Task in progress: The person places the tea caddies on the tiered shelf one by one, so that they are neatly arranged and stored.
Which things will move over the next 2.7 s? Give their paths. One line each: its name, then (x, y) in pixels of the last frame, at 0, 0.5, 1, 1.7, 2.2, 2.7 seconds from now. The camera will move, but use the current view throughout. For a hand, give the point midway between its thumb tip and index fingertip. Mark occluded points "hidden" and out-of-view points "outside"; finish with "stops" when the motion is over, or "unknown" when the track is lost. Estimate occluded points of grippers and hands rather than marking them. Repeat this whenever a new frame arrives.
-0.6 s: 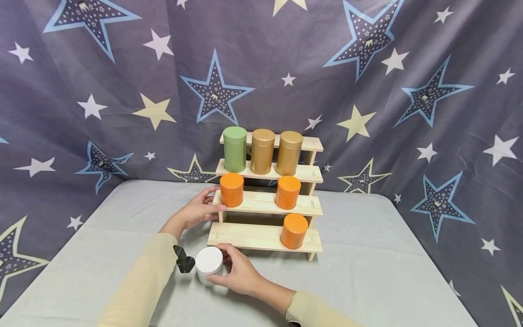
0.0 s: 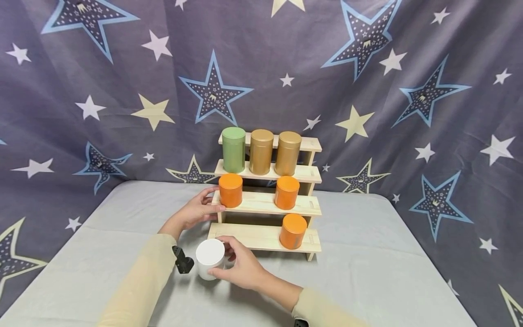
short white tea caddy: (210, 259) (223, 242) (230, 234) (229, 229) stops
right hand: (208, 254) (221, 237) (227, 230) (227, 224) stops

